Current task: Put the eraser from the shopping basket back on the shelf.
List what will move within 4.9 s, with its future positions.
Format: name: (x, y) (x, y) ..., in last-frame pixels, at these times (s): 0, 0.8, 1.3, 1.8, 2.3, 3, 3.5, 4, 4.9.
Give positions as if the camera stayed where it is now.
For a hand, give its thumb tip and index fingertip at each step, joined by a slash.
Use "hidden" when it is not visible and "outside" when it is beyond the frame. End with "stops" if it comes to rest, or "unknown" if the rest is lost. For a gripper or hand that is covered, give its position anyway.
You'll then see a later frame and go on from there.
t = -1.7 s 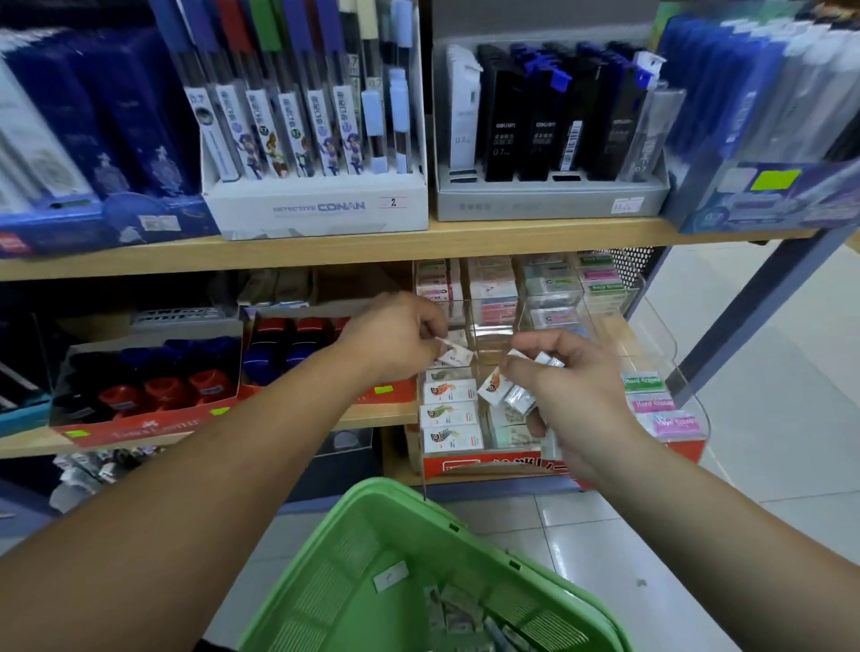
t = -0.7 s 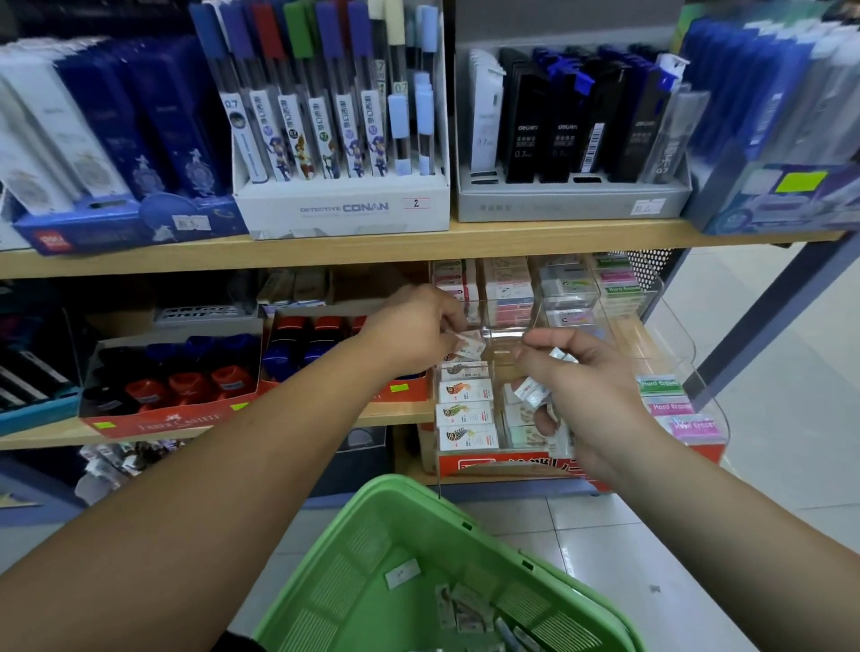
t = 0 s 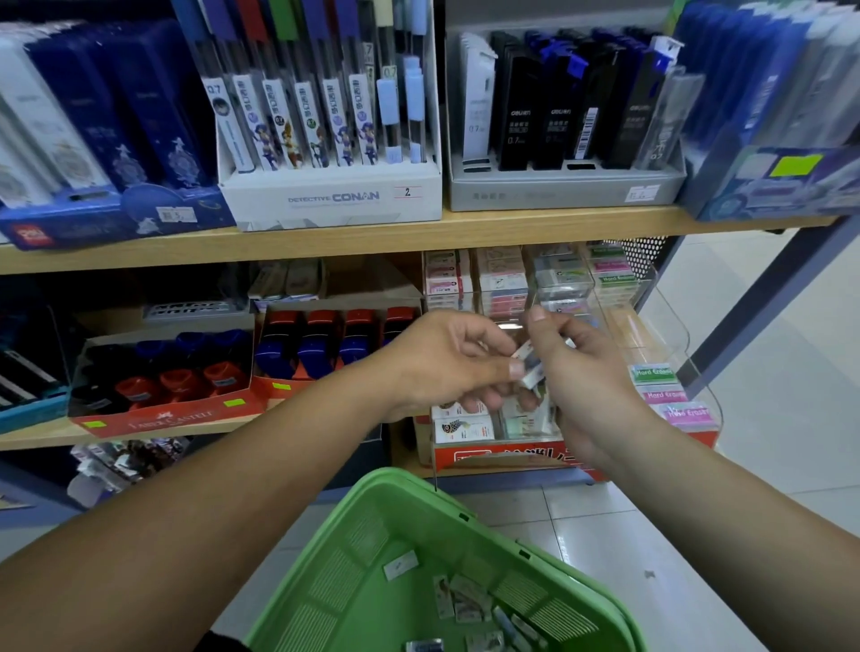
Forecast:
white eraser with food picture: (527, 360) (454, 321) (462, 320) (460, 329) (465, 336) (465, 336) (465, 336) (465, 336) hidden
blue-label Hard Eraser: hidden (526, 383) (511, 369) (520, 351) (514, 352) (524, 340) (629, 353) (673, 392) (673, 392)
small white eraser: hidden hidden (535, 406) (553, 400) (552, 398) (585, 411) (733, 412) (750, 416) (573, 341)
left hand: (518, 367)/(513, 360) (464, 321)/(474, 296) (451, 317)/(456, 306) (441, 315)/(453, 313) (453, 328)/(477, 312) (511, 354)/(514, 348) (617, 359)/(622, 353) (654, 368)/(661, 355) (578, 335)/(587, 303)
right hand: (529, 311)/(518, 334) (509, 310)/(509, 351) (507, 366)/(504, 364) (504, 344)/(510, 340) (520, 341)/(515, 341) (552, 384)/(539, 329) (736, 360)/(722, 341) (743, 399)/(732, 352) (655, 404)/(640, 343)

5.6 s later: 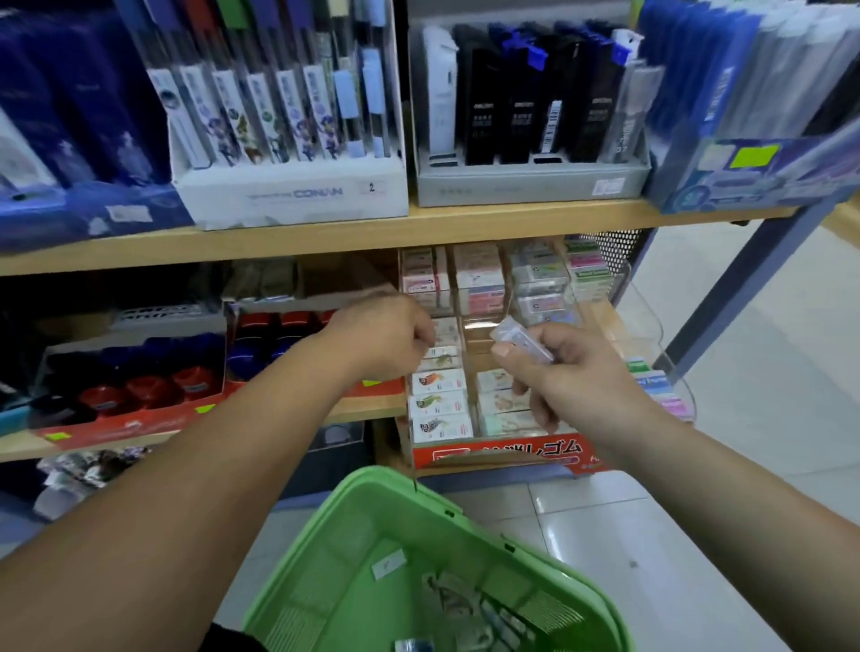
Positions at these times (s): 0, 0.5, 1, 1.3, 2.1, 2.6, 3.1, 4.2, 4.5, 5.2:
clear-wrapped pale purple eraser: (521, 341) (511, 343) (529, 299) (544, 302) (559, 327) stops
left hand: (429, 339)/(442, 339) (496, 354)/(510, 314) (524, 305)/(512, 286) (540, 300)/(532, 289) (541, 338)/(546, 313) (454, 582)/(452, 553) outside outside outside outside
right hand: (501, 344)/(507, 363) (514, 371)/(501, 361) (587, 322)/(578, 305) (593, 328)/(586, 318) (586, 338)/(586, 324) outside/(495, 624) outside outside outside outside

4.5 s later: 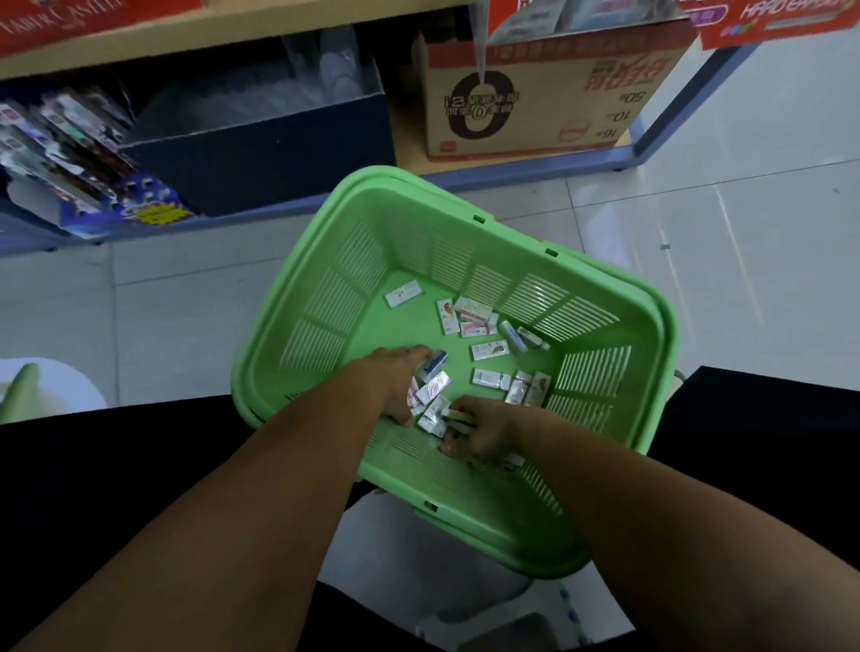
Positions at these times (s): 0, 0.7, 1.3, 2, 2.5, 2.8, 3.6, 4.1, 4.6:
translucent green eraser: hidden hidden (477, 370) (525, 200) outside outside outside outside outside
pink-label Hard Eraser: (431, 389) (438, 391) hidden hidden hidden hidden outside hidden hidden
left hand: (406, 428)/(425, 353) (428, 431)/(404, 393) (448, 339)/(432, 358) (488, 137)/(470, 180) outside outside outside outside outside
right hand: (434, 459)/(450, 421) (435, 455)/(451, 429) (450, 341)/(467, 367) (490, 116)/(500, 169) outside outside outside outside outside

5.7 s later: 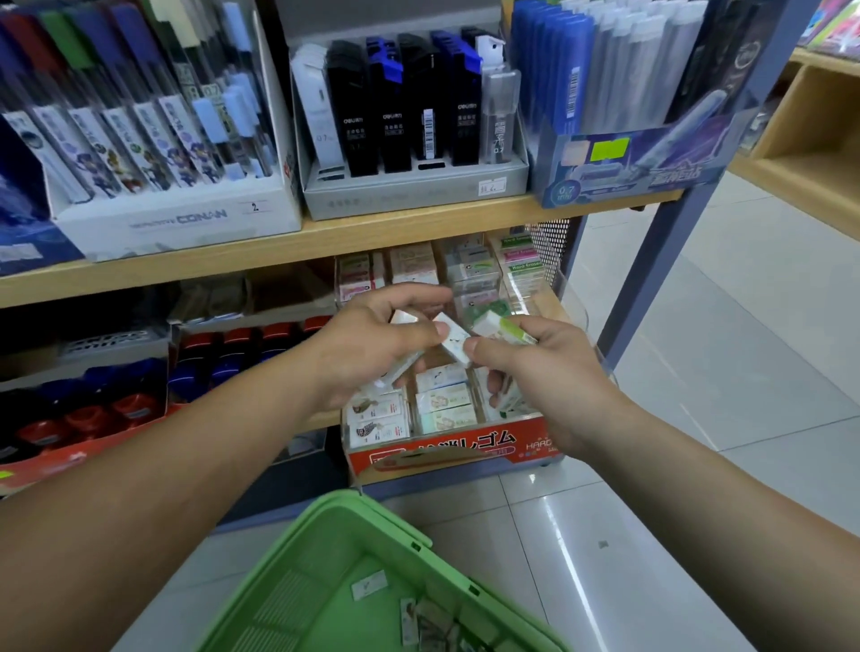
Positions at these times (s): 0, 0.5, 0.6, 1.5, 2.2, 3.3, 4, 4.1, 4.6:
white and pastel eraser: (454, 337) (451, 415) stops
clear-wrapped grey eraser: hidden hidden hidden (483, 339) (470, 278) hidden hidden hidden hidden
pink-label Hard Eraser: hidden hidden hidden (417, 430) hidden (514, 327) (567, 349) stops
white and lime-green eraser: (503, 329) (524, 333) (522, 339) (528, 322) (573, 320) (571, 317) (668, 337) (668, 332) (594, 310)
left hand: (444, 331)/(454, 306) (442, 407)/(439, 415) (451, 394)/(440, 408) (495, 366)/(478, 358) (481, 279)/(480, 283) (516, 301)/(498, 310) (565, 342)/(569, 334) (562, 343)/(567, 333) (548, 350)/(551, 342)
right hand: (471, 345)/(474, 342) (488, 337)/(494, 333) (483, 347)/(489, 342) (487, 328)/(494, 314) (533, 311)/(539, 310) (523, 323)/(531, 311) (630, 331)/(632, 341) (625, 330)/(622, 340) (565, 316)/(539, 317)

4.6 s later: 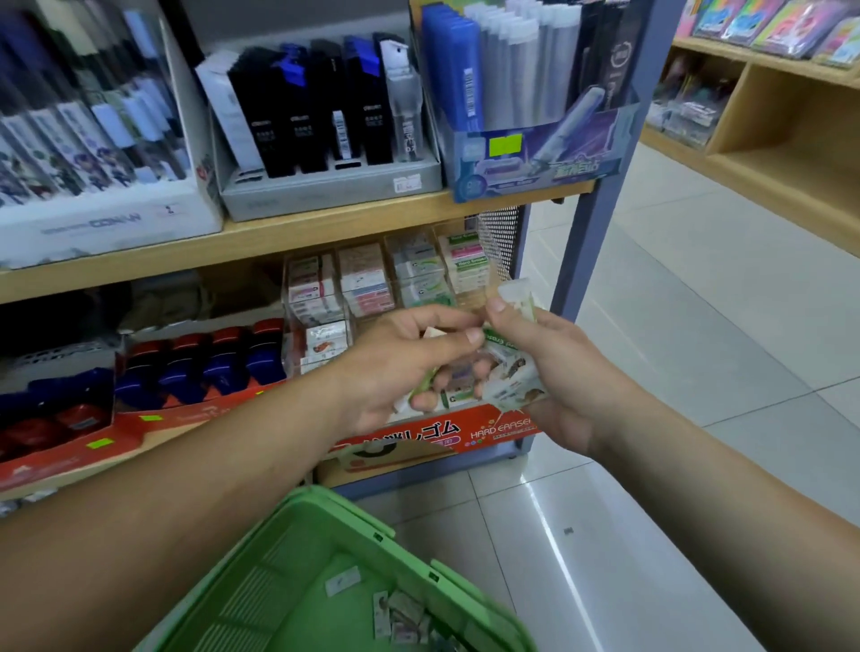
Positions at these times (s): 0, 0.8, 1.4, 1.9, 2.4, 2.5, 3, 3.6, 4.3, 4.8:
white eraser with food picture: hidden (425, 336) (311, 332) (323, 339) hidden hidden hidden hidden hidden hidden
white and mint eraser: hidden hidden hidden hidden (312, 355) (318, 352) (357, 326) (362, 343) (368, 362) (383, 368)
white and pastel eraser: hidden hidden hidden hidden hidden (326, 314) (329, 299) (361, 370) hidden hidden
green-label Hard Eraser: (500, 344) (488, 345) (389, 351) (394, 353) hidden hidden hidden (439, 358) (434, 358) (430, 358)
white and lime-green eraser: (517, 298) (506, 308) (382, 307) (388, 311) (373, 319) (375, 321) (401, 305) (440, 324) (409, 331) (429, 325)
left hand: (477, 339)/(484, 331) (405, 337)/(410, 321) (299, 327)/(292, 319) (309, 331)/(318, 330) (338, 331)/(363, 313) (346, 323)/(361, 304) (351, 299)/(357, 291) (382, 386)/(388, 362) (367, 343)/(376, 331) (383, 359)/(396, 344)
right hand: (489, 306)/(470, 308) (476, 303)/(468, 320) (363, 336)/(366, 334) (369, 335)/(371, 334) (323, 345)/(348, 339) (325, 347)/(348, 347) (360, 329)/(373, 321) (417, 318)/(412, 327) (380, 354)/(384, 349) (411, 333)/(401, 337)

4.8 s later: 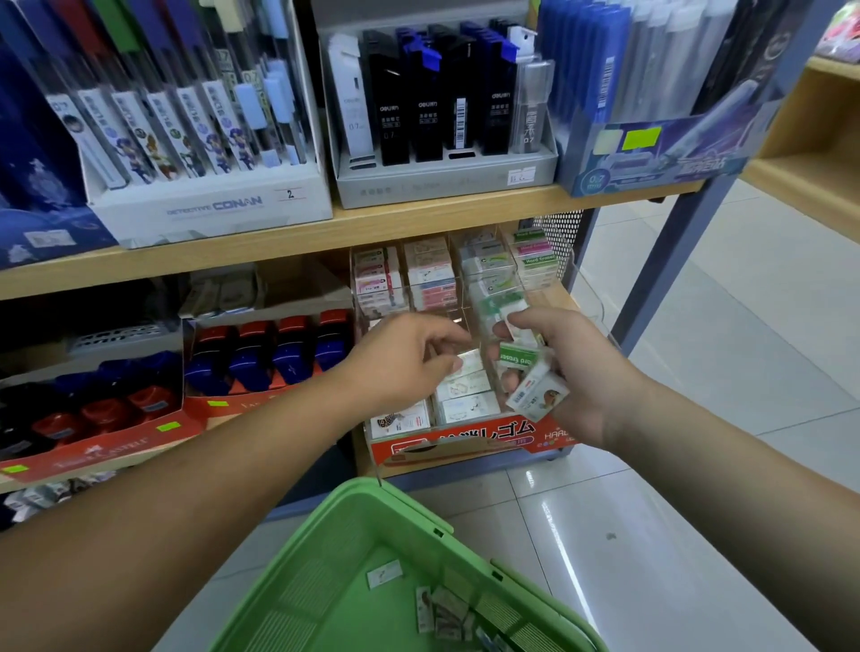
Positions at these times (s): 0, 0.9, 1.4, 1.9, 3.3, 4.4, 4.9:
white eraser with food picture: hidden (499, 347) (446, 338) (392, 321) hidden hidden hidden
green-label Hard Eraser: (519, 356) (525, 351) (491, 352) (460, 354) (456, 354) (592, 345) (606, 367)
white and lime-green eraser: (519, 323) (540, 301) (506, 314) (465, 312) (454, 316) (632, 324) (658, 338)
left hand: (460, 355)/(472, 340) (500, 352)/(496, 350) (431, 328)/(428, 307) (380, 316)/(387, 310) (419, 305)/(418, 311) (586, 341)/(578, 330) (622, 371)/(609, 362)
right hand: (500, 329)/(489, 333) (518, 308)/(497, 316) (475, 334)/(478, 326) (444, 334)/(442, 333) (447, 324)/(446, 326) (639, 327)/(632, 340) (668, 338)/(658, 348)

